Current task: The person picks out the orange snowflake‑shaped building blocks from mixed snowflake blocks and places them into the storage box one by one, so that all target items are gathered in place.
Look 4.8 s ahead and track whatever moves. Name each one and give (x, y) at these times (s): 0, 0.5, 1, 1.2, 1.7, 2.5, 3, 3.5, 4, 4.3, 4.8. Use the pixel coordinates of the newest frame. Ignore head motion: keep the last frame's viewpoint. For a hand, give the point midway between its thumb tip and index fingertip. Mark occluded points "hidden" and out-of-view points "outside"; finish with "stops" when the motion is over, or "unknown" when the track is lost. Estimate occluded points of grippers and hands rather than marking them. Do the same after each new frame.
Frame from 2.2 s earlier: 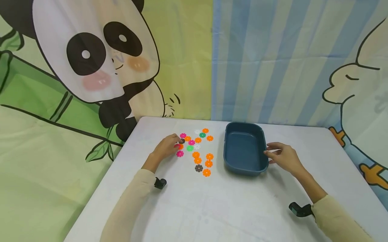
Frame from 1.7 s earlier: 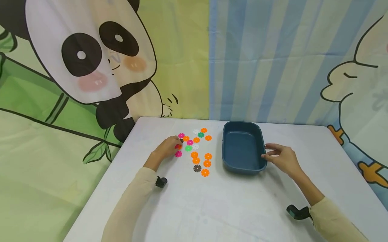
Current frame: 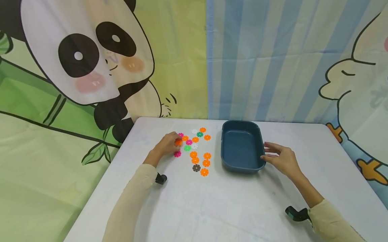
orange snowflake block: (179, 143) (193, 134) (216, 123) (223, 123) (237, 118) (245, 129) (247, 138) stops
left hand: (179, 144) (193, 135) (215, 124) (223, 124) (238, 120) (245, 130) (247, 139) (247, 141) (246, 133) (229, 119) (205, 127)
right hand: (264, 150) (263, 151) (263, 155) (262, 157) stops

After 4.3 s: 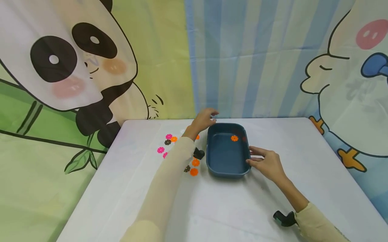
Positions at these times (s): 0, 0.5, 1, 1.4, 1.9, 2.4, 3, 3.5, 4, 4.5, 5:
orange snowflake block: (191, 130) (191, 130) (191, 130) (192, 129) (190, 129) (190, 131) (196, 119) (217, 109) (231, 114) (234, 130) (236, 143)
left hand: (216, 117) (193, 127) (192, 129) (191, 129) (190, 129) (189, 131) (195, 120) (216, 110) (230, 114) (234, 130) (235, 142)

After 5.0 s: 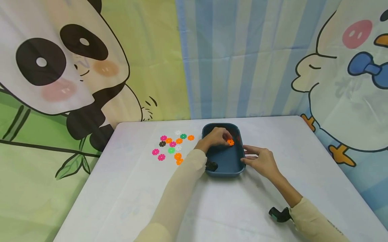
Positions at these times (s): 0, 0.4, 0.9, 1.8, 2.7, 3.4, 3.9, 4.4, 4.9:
orange snowflake block: (191, 138) (191, 138) (191, 138) (191, 138) (189, 136) (193, 133) (210, 133) (224, 146) (228, 152)
left hand: (229, 142) (229, 144) (228, 144) (193, 135) (191, 137) (193, 133) (210, 134) (224, 148) (229, 153)

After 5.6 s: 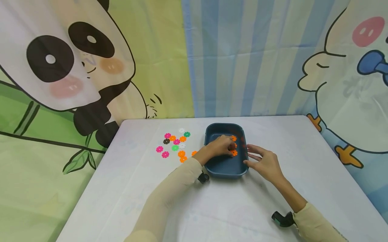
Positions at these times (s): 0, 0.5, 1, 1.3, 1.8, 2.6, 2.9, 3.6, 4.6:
orange snowflake block: (172, 138) (172, 138) (172, 138) (172, 137) (173, 137) (192, 130) (207, 136) (231, 153) (233, 160)
left hand: (233, 153) (205, 130) (172, 138) (172, 139) (173, 139) (192, 131) (207, 136) (232, 155) (233, 159)

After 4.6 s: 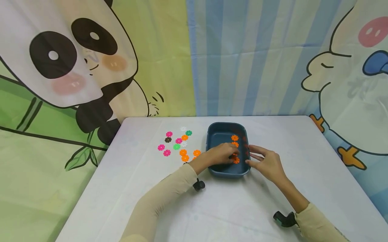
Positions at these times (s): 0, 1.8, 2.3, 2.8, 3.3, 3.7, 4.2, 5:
orange snowflake block: (183, 153) (183, 151) (194, 141) (216, 147) (233, 155) (235, 164) (236, 168) (235, 168)
left hand: (235, 158) (182, 152) (193, 143) (216, 148) (232, 157) (237, 166) (237, 169) (195, 130)

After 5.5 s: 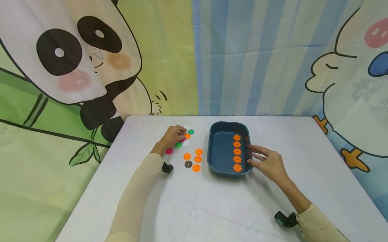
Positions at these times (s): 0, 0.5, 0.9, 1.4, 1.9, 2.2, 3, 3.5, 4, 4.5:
orange snowflake block: (187, 136) (187, 135) (186, 134) (188, 133) (207, 125) (219, 126) (228, 134) stops
left hand: (184, 135) (187, 136) (187, 136) (187, 134) (207, 126) (218, 126) (228, 134) (228, 136) (223, 126) (199, 138)

